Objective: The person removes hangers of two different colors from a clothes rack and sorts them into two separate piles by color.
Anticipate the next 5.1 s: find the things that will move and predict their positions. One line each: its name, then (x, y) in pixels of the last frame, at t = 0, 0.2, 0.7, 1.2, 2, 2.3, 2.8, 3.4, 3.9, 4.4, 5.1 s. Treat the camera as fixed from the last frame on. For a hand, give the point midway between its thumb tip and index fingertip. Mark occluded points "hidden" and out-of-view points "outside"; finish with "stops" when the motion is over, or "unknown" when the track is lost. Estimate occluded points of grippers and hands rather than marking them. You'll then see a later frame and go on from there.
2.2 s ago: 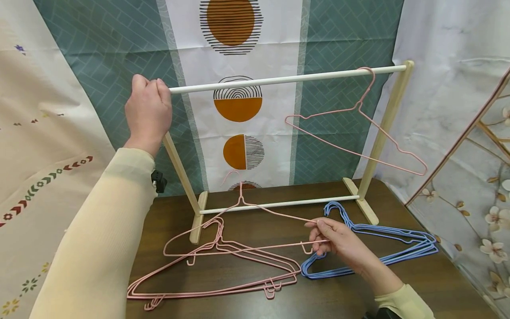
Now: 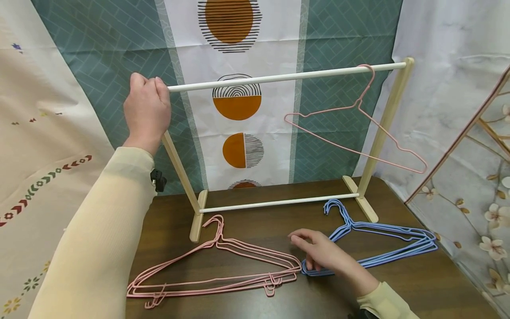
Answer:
pink wire hanger with notched shoulders: (356, 128) (356, 128) (356, 128) (356, 128) (356, 129) (356, 129) (353, 128) (342, 130) (304, 156) (271, 191) (228, 236)
right hand: (288, 238) (299, 221) (348, 185) (387, 178) (412, 157) (404, 158) (408, 156) (398, 159) (366, 175) (331, 197) (288, 228)

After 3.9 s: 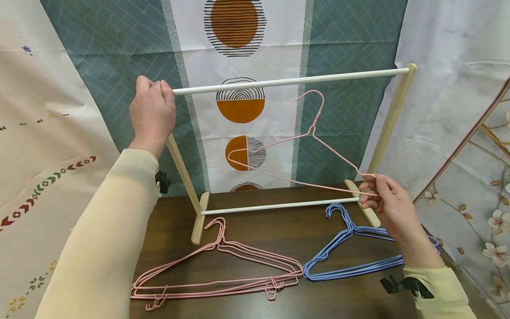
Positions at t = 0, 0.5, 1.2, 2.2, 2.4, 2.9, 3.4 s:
pink wire hanger with notched shoulders: (308, 159) (274, 193) (231, 238) (219, 261) stops
right hand: (368, 178) (333, 201) (290, 230) (270, 253) (271, 255) (277, 257) (282, 243)

